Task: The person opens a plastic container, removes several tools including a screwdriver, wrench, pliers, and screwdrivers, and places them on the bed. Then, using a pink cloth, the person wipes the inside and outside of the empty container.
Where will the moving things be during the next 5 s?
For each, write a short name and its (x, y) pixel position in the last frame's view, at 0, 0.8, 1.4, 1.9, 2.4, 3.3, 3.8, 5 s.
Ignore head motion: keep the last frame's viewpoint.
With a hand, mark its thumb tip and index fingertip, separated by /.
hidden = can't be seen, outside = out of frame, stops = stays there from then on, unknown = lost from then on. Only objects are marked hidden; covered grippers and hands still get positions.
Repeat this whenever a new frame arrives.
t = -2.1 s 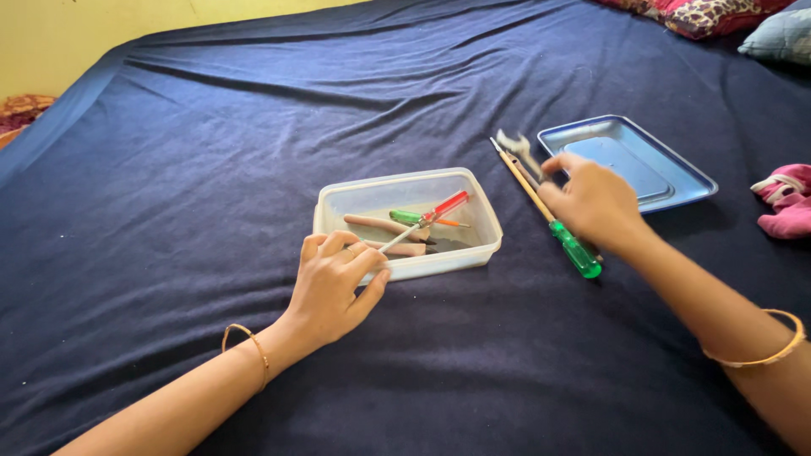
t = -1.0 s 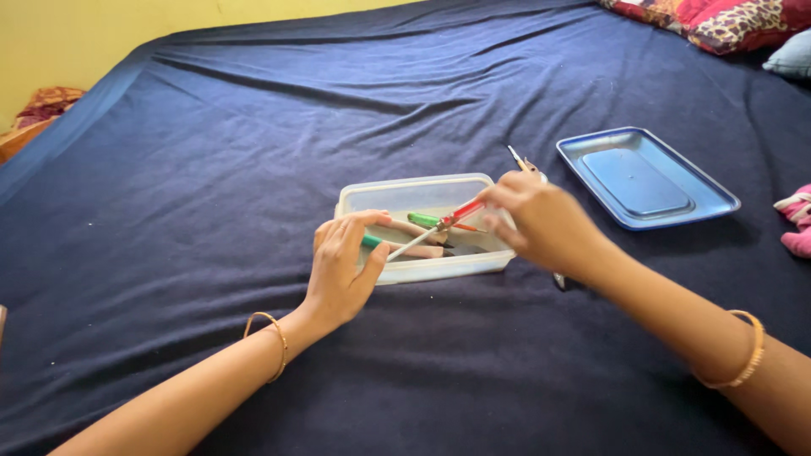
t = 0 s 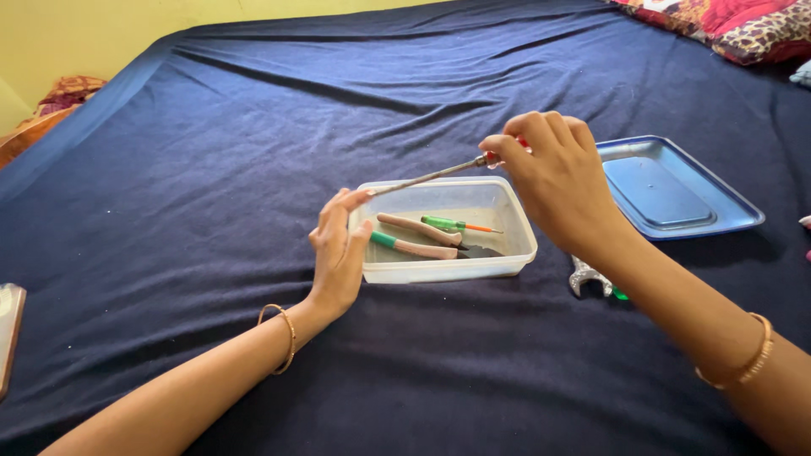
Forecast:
red-handled screwdriver: (464, 166) (443, 241) (458, 228) (455, 268) (456, 271) (467, 207) (409, 196) (458, 179)
left hand: (365, 222)/(366, 192) (386, 218)/(390, 213) (401, 234)/(402, 231) (400, 266)/(392, 266) (392, 285)/(386, 271) (423, 206)/(415, 200) (409, 201)/(399, 200) (454, 183)/(438, 178)
right hand: (499, 164)/(487, 144) (485, 271)/(472, 238) (510, 236)/(510, 215) (501, 284)/(503, 252) (504, 268)/(504, 260) (502, 223)/(511, 200) (444, 186)/(458, 179) (272, 370)/(232, 352)

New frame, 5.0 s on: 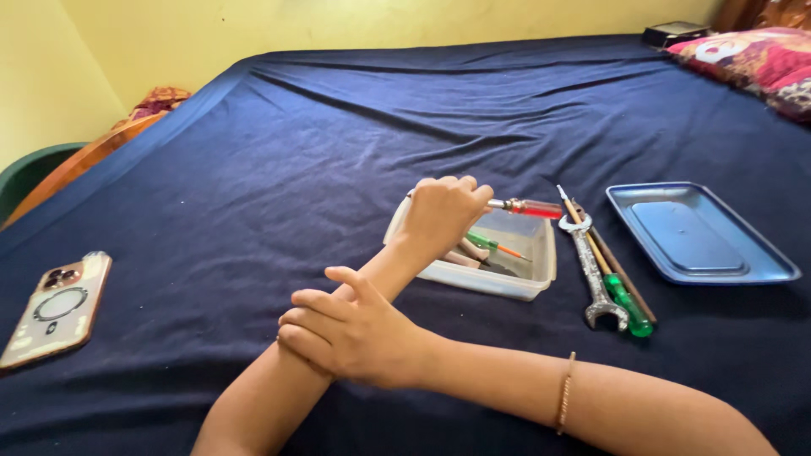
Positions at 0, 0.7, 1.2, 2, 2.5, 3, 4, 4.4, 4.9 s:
red-handled screwdriver: (494, 204) (480, 214) (497, 211) (489, 202) (491, 200) (536, 173) (570, 300) stops
small green and orange screwdriver: (492, 246) (492, 246) (492, 246) (492, 246) (492, 246) (492, 246) (476, 261) (485, 225) (493, 215)
left hand: (490, 208)/(475, 201) (474, 215)/(462, 207) (440, 182)/(442, 176) (431, 128)/(439, 124) (460, 171)/(472, 177) (508, 286)/(484, 271) (450, 252)/(459, 247) (473, 239)/(465, 234) (478, 230)/(476, 218)
right hand: (307, 355)/(277, 333) (498, 230)/(502, 211) (518, 236)/(518, 220) (515, 256)/(504, 242) (509, 231)/(528, 218) (545, 200)/(566, 195) (496, 262)/(495, 249) (490, 229)/(500, 221) (498, 211)/(507, 216)

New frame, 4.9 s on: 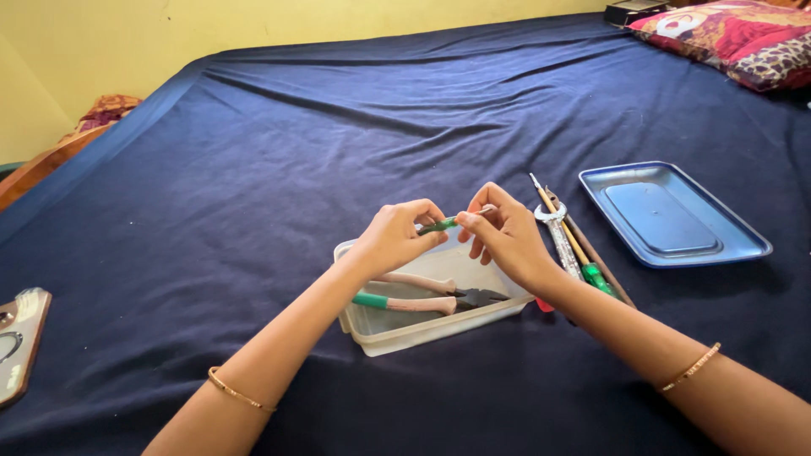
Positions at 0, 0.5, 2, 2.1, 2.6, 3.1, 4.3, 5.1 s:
small green and orange screwdriver: (452, 222) (454, 215) (447, 212) (446, 214) (451, 215) (449, 217) hidden (537, 273)
pliers with pink and green handles: (441, 296) (441, 296) (441, 296) (441, 296) (441, 296) (441, 296) (440, 294) (428, 179)
left hand: (444, 235)/(442, 222) (445, 230)/(456, 228) (452, 235)/(441, 227) (451, 234)/(445, 222) (433, 198)/(435, 179) (423, 188)/(422, 180) (416, 284)/(429, 273) (423, 229)/(419, 213)
right hand: (462, 214)/(472, 219) (457, 215)/(462, 214) (456, 220)/(443, 210) (452, 226)/(442, 209) (452, 228)/(465, 218) (450, 229)/(455, 213) (457, 255)/(464, 253) (446, 234)/(444, 213)

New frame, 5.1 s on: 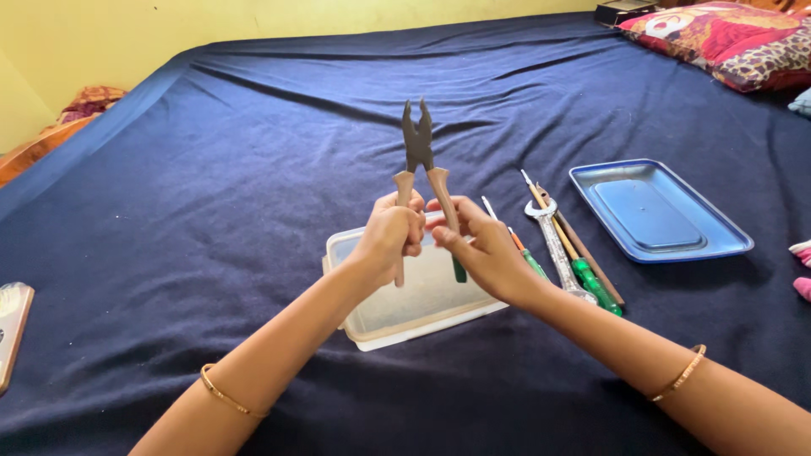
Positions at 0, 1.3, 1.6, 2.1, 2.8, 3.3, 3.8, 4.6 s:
pliers with pink and green handles: (422, 177) (442, 190) (434, 192) (437, 193) (437, 184) (449, 169) (477, 157) (547, 226)
left hand: (416, 227)/(413, 211) (455, 218)/(454, 202) (444, 202)/(447, 199) (444, 216)/(462, 201) (449, 209)/(450, 183) (447, 203)/(446, 191) (467, 207)/(468, 169) (483, 265)/(490, 241)
right hand: (440, 232)/(438, 212) (461, 230)/(457, 219) (466, 219)/(456, 213) (453, 229)/(459, 206) (470, 205)/(471, 197) (484, 194)/(484, 194) (499, 180)/(483, 189) (557, 222)/(557, 235)

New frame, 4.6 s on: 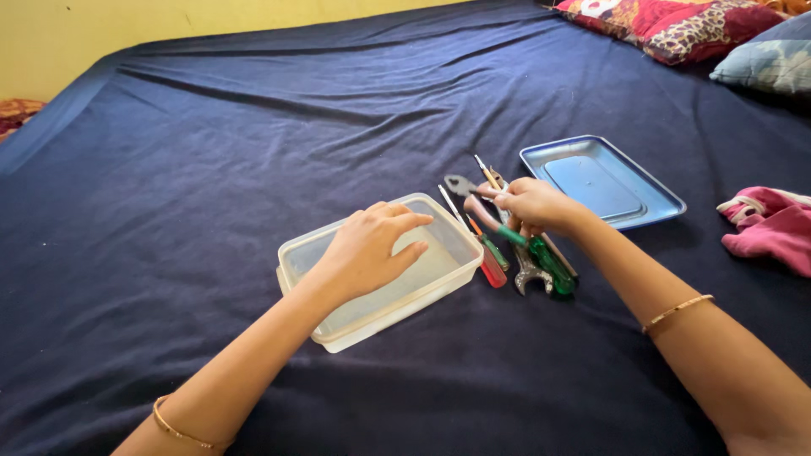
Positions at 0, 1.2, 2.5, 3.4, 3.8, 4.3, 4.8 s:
thick metal nail: hidden hidden (400, 212) (444, 180) (496, 216) (511, 234) (511, 234)
pink cloth: (770, 228) (770, 228) (770, 228) (770, 228) (770, 228) (770, 228) outside
left hand: (423, 247)/(429, 222) (407, 289)/(406, 286) (404, 214)/(405, 202) (419, 219)/(425, 203) (437, 250)/(441, 239) (441, 258)/(447, 250) (441, 259)/(445, 252)
right hand: (497, 197)/(500, 209) (506, 188)/(510, 180) (415, 230)/(408, 222) (433, 207)/(438, 195) (499, 226)/(517, 217) (724, 233)/(733, 207) (773, 238)/(764, 215)

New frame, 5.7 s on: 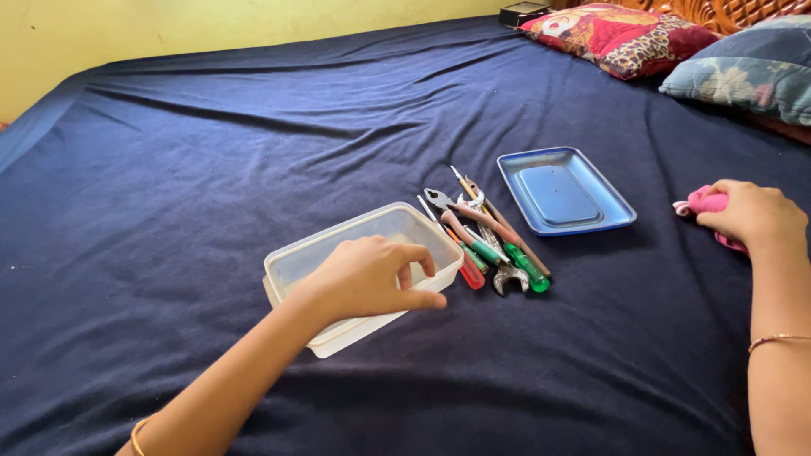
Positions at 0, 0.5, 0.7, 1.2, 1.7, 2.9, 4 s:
clear plastic container: (362, 276) (357, 262) (365, 241) (333, 245) (325, 242) (332, 249) (344, 185)
pink cloth: (717, 213) (682, 173) (670, 127) (460, 208) (344, 266) (405, 241) (460, 142)
left hand: (436, 304)/(428, 275) (403, 267)/(401, 264) (378, 230)/(377, 231) (332, 260)/(293, 276) (319, 275)/(318, 265) (340, 283)/(334, 281) (307, 194)/(318, 186)
right hand: (698, 221)/(711, 197) (699, 177)/(689, 173) (669, 142)/(690, 132) (444, 225)/(436, 187) (339, 299)/(308, 272) (403, 253)/(398, 233) (439, 166)/(431, 129)

